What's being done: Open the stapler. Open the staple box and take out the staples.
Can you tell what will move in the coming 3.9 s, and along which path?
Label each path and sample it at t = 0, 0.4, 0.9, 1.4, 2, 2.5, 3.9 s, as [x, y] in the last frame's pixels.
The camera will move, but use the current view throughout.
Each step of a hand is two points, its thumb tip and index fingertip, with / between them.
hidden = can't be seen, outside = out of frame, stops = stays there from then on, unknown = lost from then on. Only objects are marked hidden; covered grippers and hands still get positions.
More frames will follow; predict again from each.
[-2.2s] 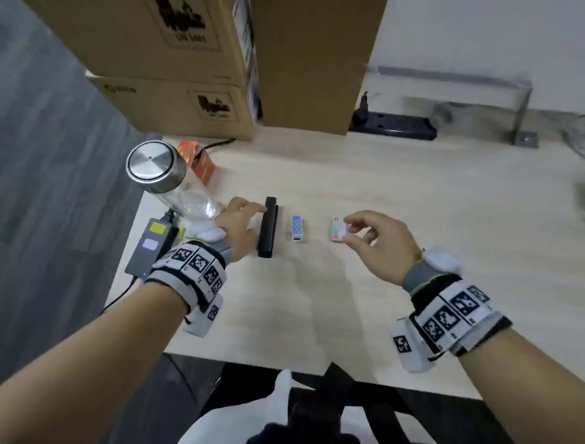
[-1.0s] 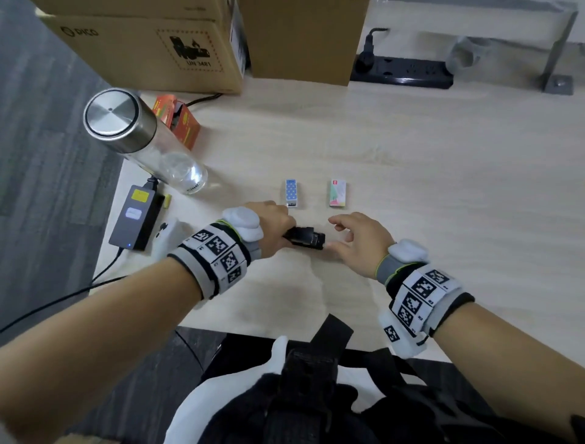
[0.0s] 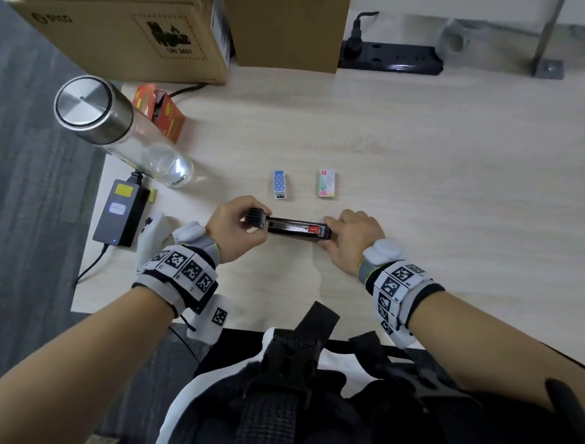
black stapler: [292, 228] [270, 227] [274, 228] [278, 227] [284, 226] stops
pastel staple box sleeve: [326, 183] [326, 183] [326, 183] [326, 183] [331, 182] [383, 211] [400, 229]
left hand: [265, 228]/[270, 217] [238, 227]/[243, 209] [223, 223]/[228, 210] [235, 228]/[239, 208] [284, 216]/[285, 196] [377, 234]/[375, 207] [359, 228]/[359, 211]
right hand: [321, 241]/[326, 225] [323, 244]/[327, 228] [331, 243]/[337, 226] [330, 231]/[335, 213] [327, 194]/[331, 166] [371, 221]/[393, 193] [403, 240]/[407, 216]

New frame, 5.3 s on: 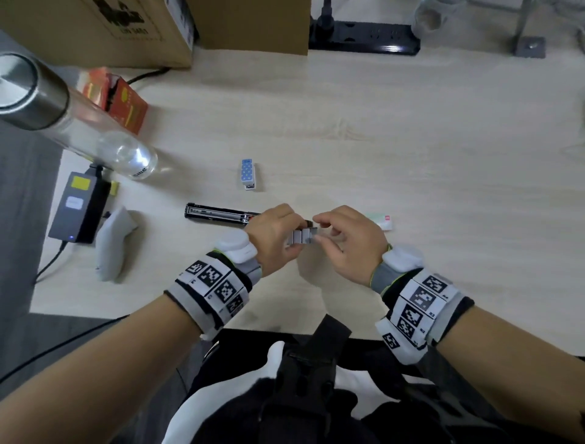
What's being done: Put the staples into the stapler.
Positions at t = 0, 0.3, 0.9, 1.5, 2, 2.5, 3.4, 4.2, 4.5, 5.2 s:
black stapler: [242, 217] [245, 217] [259, 204] [258, 203] [258, 203] [258, 203] [258, 203] [266, 203] stops
inner box tray of staples: [301, 236] [273, 247] [278, 231] [279, 237] [278, 237] [276, 237] [282, 240] stops
silver staple strip: hidden hidden hidden hidden hidden hidden [289, 223] [295, 198] [291, 201] [286, 203]
left hand: [301, 247]/[303, 230] [266, 259]/[269, 244] [275, 240]/[274, 227] [273, 249]/[272, 231] [275, 249]/[273, 230] [275, 251]/[272, 232] [285, 231]/[291, 217] [269, 200]/[265, 192] [268, 210]/[271, 197] [268, 207]/[273, 193]
right hand: [317, 235]/[315, 220] [296, 244]/[293, 224] [310, 212]/[306, 193] [297, 241]/[291, 222] [290, 241]/[288, 221] [295, 233]/[289, 214] [292, 223]/[284, 202] [299, 204]/[293, 183] [296, 205]/[288, 187] [296, 208]/[290, 191]

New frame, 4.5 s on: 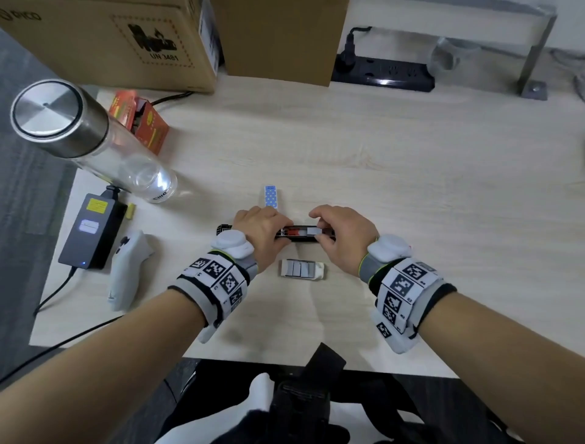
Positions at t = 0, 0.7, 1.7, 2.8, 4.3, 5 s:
black stapler: [285, 233] [285, 231] [282, 230] [282, 230] [303, 233] [284, 230]
left hand: [290, 239]/[292, 226] [289, 236]/[294, 221] [296, 278]/[292, 262] [319, 239]/[321, 229] [304, 235]/[305, 225] [276, 238]/[282, 222]
right hand: [319, 235]/[311, 216] [319, 237]/[313, 220] [309, 273]/[299, 255] [328, 236]/[325, 223] [332, 247]/[328, 226] [328, 246]/[324, 227]

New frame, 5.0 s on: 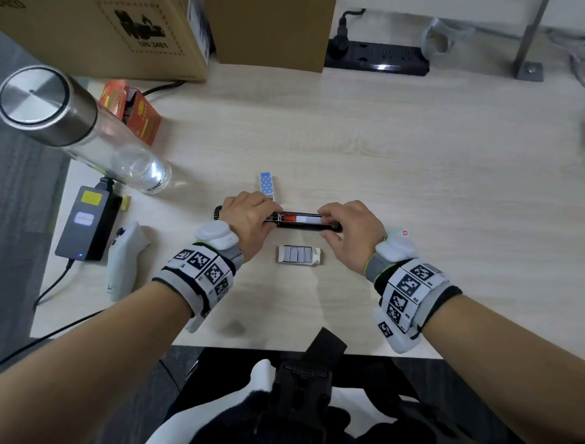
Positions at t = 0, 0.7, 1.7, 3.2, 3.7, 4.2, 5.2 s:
silver staple strip: hidden hidden [321, 211] [331, 217] [331, 219] [324, 219] [325, 215]
left hand: [273, 227]/[278, 211] [295, 263]/[294, 246] [317, 214]/[318, 207] [300, 226]/[315, 220] [300, 226]/[314, 221] [299, 224]/[319, 219] [284, 228]/[291, 208]
right hand: [324, 233]/[320, 214] [308, 256]/[300, 238] [318, 218]/[318, 200] [340, 222]/[331, 204] [333, 226]/[327, 207] [337, 230]/[329, 216] [335, 231]/[329, 207]

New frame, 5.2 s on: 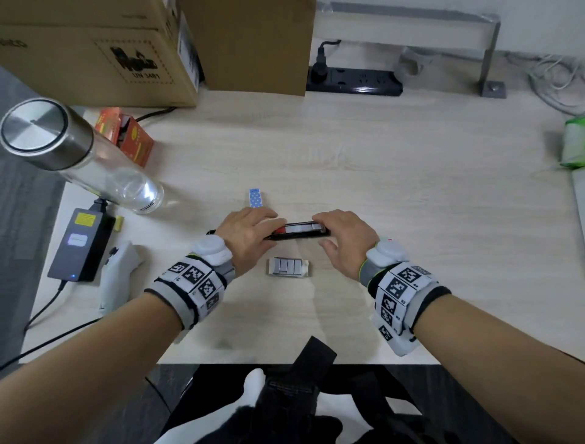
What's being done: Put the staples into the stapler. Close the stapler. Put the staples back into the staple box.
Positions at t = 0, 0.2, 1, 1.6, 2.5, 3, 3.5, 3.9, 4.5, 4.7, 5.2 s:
black stapler: [279, 231] [270, 232] [293, 231] [295, 231] [301, 188] stops
blue dotted mini stapler: [256, 199] [256, 199] [256, 199] [256, 199] [255, 198] [255, 198] [262, 207] [280, 226] [285, 231] [282, 228] [271, 244]
left hand: [274, 241]/[280, 221] [235, 248]/[233, 217] [295, 235]/[296, 226] [294, 235]/[293, 226] [278, 187]/[291, 178] [244, 209]/[261, 185] [252, 212]/[262, 201] [280, 237]/[283, 226] [281, 235]/[280, 225] [275, 228]/[280, 220] [264, 246]/[268, 235]
right hand: [323, 242]/[316, 219] [321, 241]/[315, 215] [337, 242]/[336, 215] [324, 238]/[326, 209] [311, 199]/[318, 185] [290, 210]/[306, 172] [294, 211]/[305, 175] [297, 246]/[291, 220] [300, 243]/[293, 220] [301, 246]/[298, 225] [300, 248]/[294, 232]

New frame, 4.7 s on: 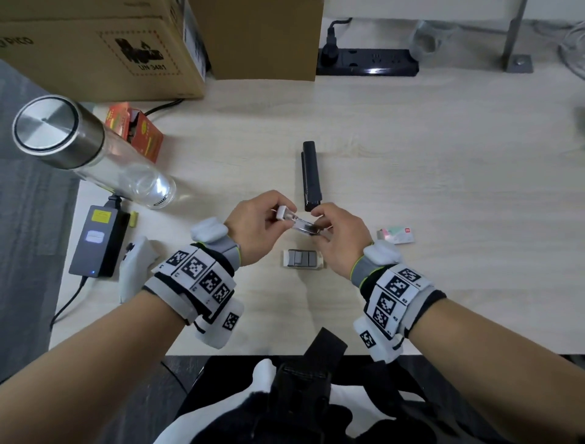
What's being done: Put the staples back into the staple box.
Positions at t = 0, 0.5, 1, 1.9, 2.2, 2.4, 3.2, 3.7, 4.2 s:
blue dotted mini stapler: [300, 222] [288, 238] [287, 239] [287, 239] [287, 239] [287, 239] [287, 239] [282, 236] [280, 234]
inner box tray of staples: [303, 259] [303, 259] [295, 258] [296, 258] [295, 257] [289, 256] [304, 259] stops
silver staple strip: hidden hidden hidden hidden hidden hidden [306, 223] [306, 233] [304, 235]
left hand: [289, 221]/[294, 212] [278, 238]/[282, 227] [284, 265]/[289, 237] [288, 269]/[287, 252] [289, 262]/[288, 253] [290, 269]/[290, 249] [299, 224]/[302, 223] [283, 252]/[283, 228] [281, 244]/[284, 230]
right hand: [315, 238]/[312, 216] [315, 240]/[308, 224] [305, 262]/[294, 245] [299, 263]/[286, 242] [296, 260]/[284, 238] [296, 260]/[284, 239] [307, 227]/[301, 209] [313, 236]/[303, 218] [311, 240]/[303, 221]

